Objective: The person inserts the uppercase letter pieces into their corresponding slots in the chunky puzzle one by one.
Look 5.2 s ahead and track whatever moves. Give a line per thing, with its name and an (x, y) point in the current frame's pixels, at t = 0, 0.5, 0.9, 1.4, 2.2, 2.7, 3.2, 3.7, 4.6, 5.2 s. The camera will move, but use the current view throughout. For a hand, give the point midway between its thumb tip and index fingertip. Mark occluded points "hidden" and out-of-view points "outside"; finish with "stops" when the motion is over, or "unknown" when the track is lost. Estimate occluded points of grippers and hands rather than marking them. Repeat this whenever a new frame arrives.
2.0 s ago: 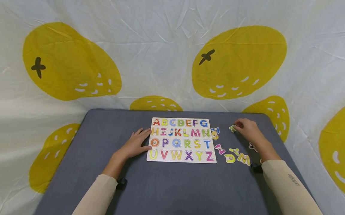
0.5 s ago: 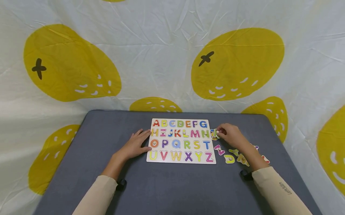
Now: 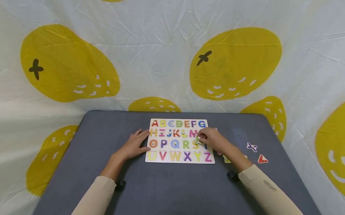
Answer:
green letter R piece: (198, 140) (187, 143) stops
yellow letter S piece: (213, 136) (213, 136) (213, 136) (213, 136) (213, 136) (213, 136) (210, 138) (197, 143) stops
right hand: (202, 139) (189, 144) (188, 144) (191, 143) (218, 136) (216, 136) (215, 139) (203, 144) (199, 146) (213, 134)

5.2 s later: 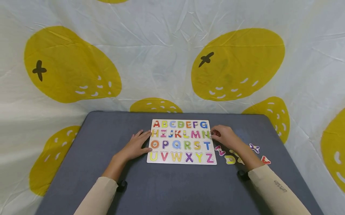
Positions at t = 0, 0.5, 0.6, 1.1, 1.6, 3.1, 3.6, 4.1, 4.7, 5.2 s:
blue letter T piece: (214, 132) (215, 131) (214, 131) (214, 131) (212, 137) (207, 145) stops
yellow letter U piece: (230, 160) (230, 160) (230, 160) (230, 160) (230, 160) (230, 160) (230, 160) (228, 159) (201, 157) (176, 157)
right hand: (215, 135) (218, 130) (218, 131) (219, 131) (215, 138) (223, 151) (232, 160) (232, 160) (205, 157) (180, 158)

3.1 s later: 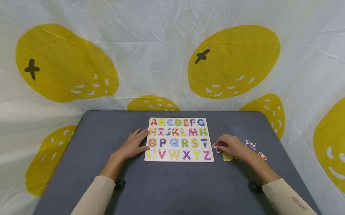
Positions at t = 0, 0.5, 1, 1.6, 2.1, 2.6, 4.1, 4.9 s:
yellow letter U piece: (227, 157) (227, 157) (225, 156) (199, 155) (173, 155) (154, 155) (151, 154) (151, 154)
right hand: (221, 148) (230, 157) (229, 157) (203, 155) (177, 156) (159, 156) (162, 154) (205, 148)

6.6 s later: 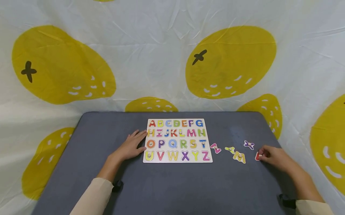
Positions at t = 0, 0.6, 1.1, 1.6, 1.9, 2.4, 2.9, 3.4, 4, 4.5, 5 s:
red letter V piece: (259, 156) (245, 148) (222, 146) (196, 146) (180, 150) (161, 155) stops
right hand: (264, 158) (250, 151) (226, 147) (200, 146) (182, 150) (165, 154) (162, 155) (169, 153) (201, 148) (232, 148) (243, 155)

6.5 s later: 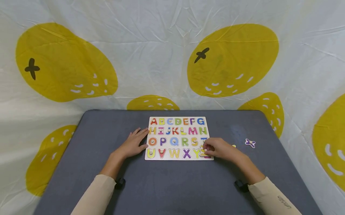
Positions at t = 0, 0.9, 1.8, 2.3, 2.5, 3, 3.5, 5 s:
yellow-orange letter W piece: (205, 153) (175, 153) stops
purple letter X piece: (250, 143) (250, 143) (250, 143) (250, 143) (250, 143) (250, 143) (250, 143) (215, 145)
right hand: (208, 153) (182, 155) (177, 155) (192, 150) (204, 146) (238, 142) (253, 143) (220, 145)

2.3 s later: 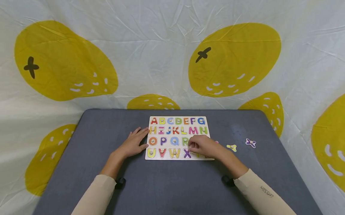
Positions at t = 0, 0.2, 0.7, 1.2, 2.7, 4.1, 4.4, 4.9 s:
purple letter X piece: (251, 143) (251, 143) (250, 143) (250, 142) (216, 145) (187, 153) stops
right hand: (192, 150) (205, 146) (239, 142) (254, 143) (220, 145) (190, 154) (189, 154) (207, 147)

